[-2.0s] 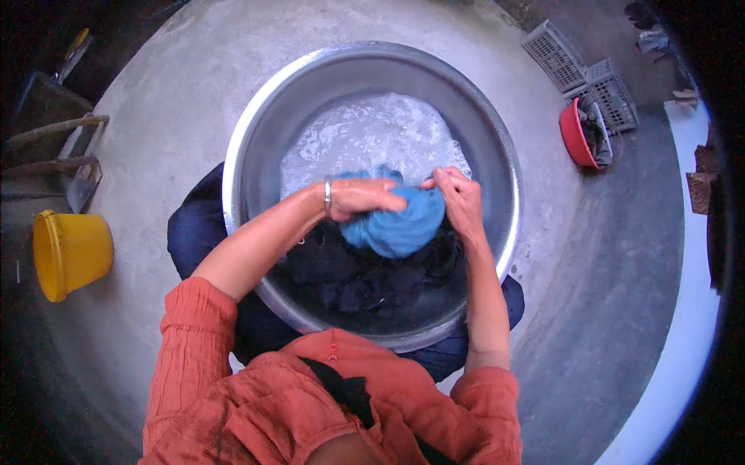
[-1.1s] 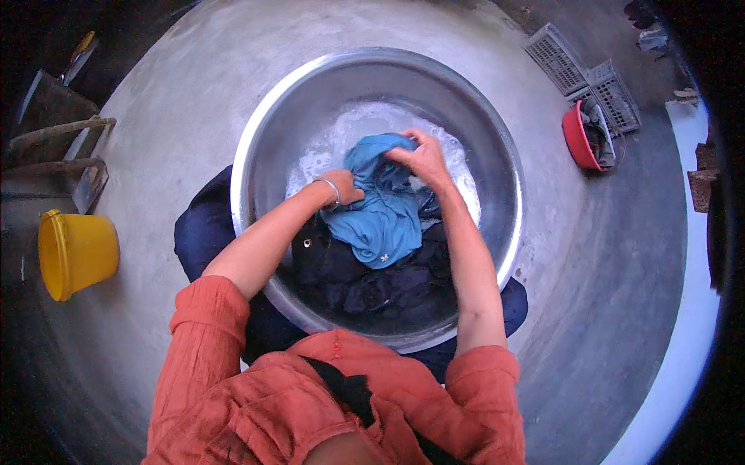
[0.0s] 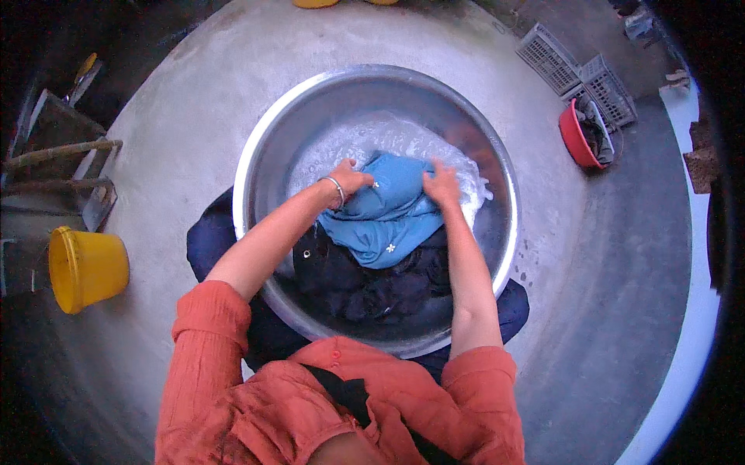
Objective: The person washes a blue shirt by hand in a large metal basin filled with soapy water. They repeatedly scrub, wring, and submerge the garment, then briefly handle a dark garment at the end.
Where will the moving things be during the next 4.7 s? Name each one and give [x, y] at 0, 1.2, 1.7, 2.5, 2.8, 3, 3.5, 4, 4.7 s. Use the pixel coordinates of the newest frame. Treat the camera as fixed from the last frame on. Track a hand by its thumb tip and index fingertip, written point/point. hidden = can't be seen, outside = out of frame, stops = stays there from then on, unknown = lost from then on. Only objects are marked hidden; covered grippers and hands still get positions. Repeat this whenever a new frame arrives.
blue shirt: [384, 209] [374, 204] [373, 214] [364, 210] [371, 209] [367, 207] [374, 218] [363, 209] [374, 203]
left hand: [373, 179]/[358, 169] [342, 145]/[337, 157] [348, 140]/[373, 156] [322, 142]/[335, 155] [355, 141]/[370, 152] [352, 157]/[343, 164] [345, 148]/[356, 156] [347, 152]/[344, 162] [346, 143]/[360, 161]
right hand: [427, 177]/[439, 164] [421, 145]/[445, 146] [325, 181]/[335, 176] [316, 186]/[322, 177] [401, 139]/[405, 146] [401, 154]/[416, 148] [341, 163]/[346, 162] [371, 157]/[380, 147] [422, 147]/[444, 146]

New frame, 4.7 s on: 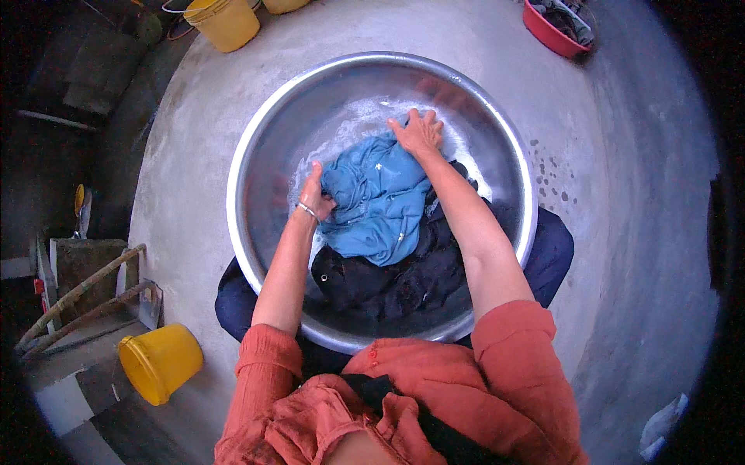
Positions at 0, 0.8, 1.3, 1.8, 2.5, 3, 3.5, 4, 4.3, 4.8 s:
blue shirt: [372, 200] [371, 198] [369, 213] [369, 198] [373, 203] [367, 220] [374, 200] [372, 212] [373, 204] [361, 213]
left hand: [318, 159]/[341, 167] [308, 155]/[332, 158] [304, 170]/[321, 170] [312, 160]/[333, 166] [333, 156]/[351, 158] [300, 157]/[323, 160] [317, 156]/[339, 159] [302, 167]/[323, 171] [324, 152]/[344, 155] [292, 177]/[308, 175]
right hand: [390, 124]/[412, 112] [388, 124]/[402, 116] [293, 222]/[299, 207] [380, 133]/[398, 118] [354, 130]/[362, 128] [307, 201]/[310, 183] [374, 130]/[389, 115] [304, 199]/[310, 191] [367, 131]/[375, 122] [288, 209]/[294, 197]

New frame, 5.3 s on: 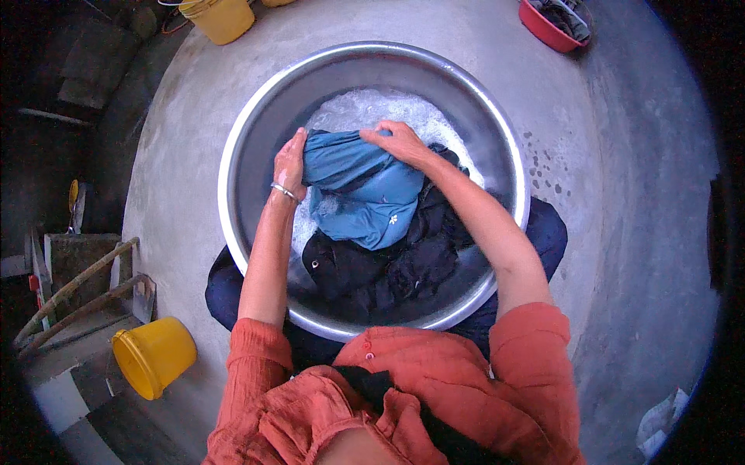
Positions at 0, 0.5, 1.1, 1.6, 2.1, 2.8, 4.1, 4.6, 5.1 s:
blue shirt: [363, 188] [319, 67] [376, 206] [374, 213] [377, 222] [367, 242] [387, 212] [373, 241] [386, 220]
left hand: [301, 128]/[313, 137] [165, 5]/outside [373, 265]/[376, 253] [328, 160]/[321, 164] [329, 182]/[319, 170] [310, 151]/[333, 163] [339, 155]/[331, 167] [311, 151]/[329, 157] [323, 144]/[350, 153]
right hand: [364, 138]/[378, 138] outside [437, 257]/[434, 243] [356, 142]/[362, 125] [356, 150]/[359, 134] [298, 205]/[308, 192] [376, 125]/[390, 113] [310, 164]/[319, 161] [346, 146]/[351, 140]

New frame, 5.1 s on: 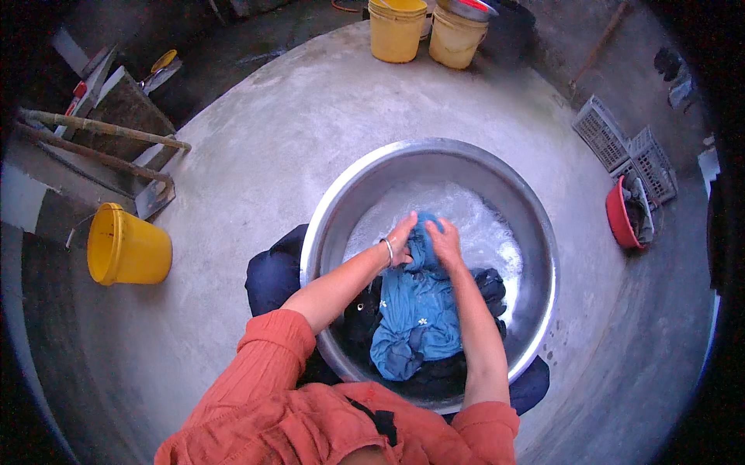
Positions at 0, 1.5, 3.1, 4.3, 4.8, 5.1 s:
blue shirt: [417, 302] [419, 287] [418, 290] [414, 293] [420, 297] [405, 314]
left hand: [413, 212]/[424, 233] [399, 209]/[406, 226] [399, 208]/[402, 219] [393, 252]/[394, 220] [419, 215]/[398, 215] [405, 219]/[411, 231]
right hand: [428, 226]/[432, 223] [450, 223]/[466, 218] [464, 214]/[482, 217] [442, 225]/[448, 217] [443, 225]/[450, 219] [387, 231]/[389, 230]

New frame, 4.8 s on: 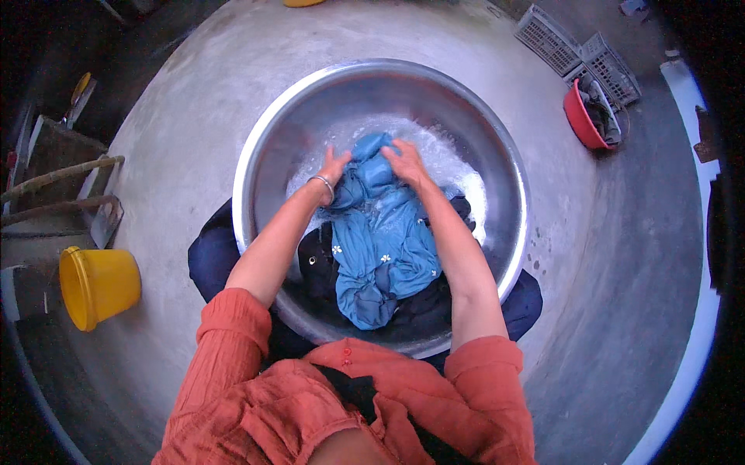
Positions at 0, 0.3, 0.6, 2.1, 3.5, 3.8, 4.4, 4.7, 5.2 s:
blue shirt: [380, 232] [365, 256] [379, 235] [373, 239] [366, 251] [371, 247] [377, 239] [386, 209] [376, 206]
left hand: [354, 147]/[335, 153] [340, 155]/[350, 165] [350, 150]/[367, 165] [355, 148]/[365, 158] [325, 143]/[350, 159] [356, 146]/[367, 160] [360, 199]/[355, 197] [322, 129]/[316, 128] [341, 160]/[334, 159]
right hand: [384, 151]/[391, 142] [319, 173]/[321, 170] [408, 141]/[419, 139] [380, 135]/[389, 147] [323, 173]/[330, 165] [369, 148]/[375, 153] [370, 173]/[370, 155] [426, 148]/[437, 140] [411, 145]/[419, 152]

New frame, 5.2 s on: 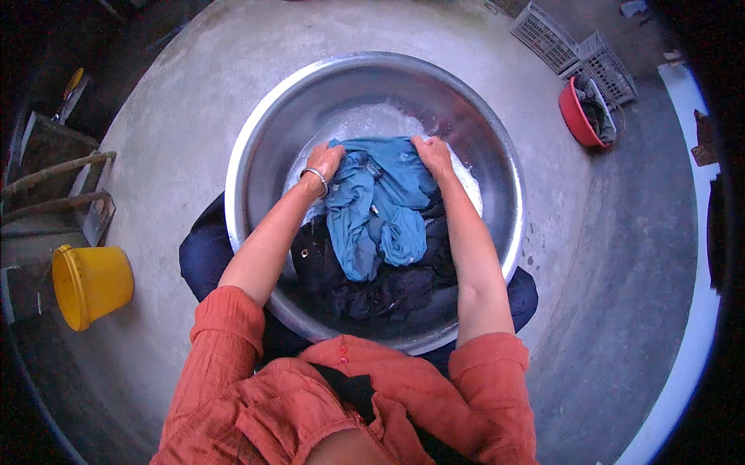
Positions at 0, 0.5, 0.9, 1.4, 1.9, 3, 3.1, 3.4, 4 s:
blue shirt: [377, 200] [368, 227] [381, 213] [375, 213] [361, 226] [361, 225] [362, 227] [386, 216] [366, 224]
left hand: [343, 152]/[336, 151] [341, 141]/[353, 160] [366, 166]/[364, 172] [361, 168]/[353, 170] [368, 173]/[362, 170] [342, 138]/[356, 160] [344, 139]/[356, 165] [375, 152]/[384, 167] [337, 147]/[350, 164]
right hand: [414, 139]/[422, 147] [324, 171]/[333, 167] [465, 119]/[462, 123] [465, 120]/[462, 118] [335, 61]/[324, 67] [347, 170]/[356, 167] [326, 184]/[337, 182] [404, 136]/[408, 143] [318, 181]/[327, 180]

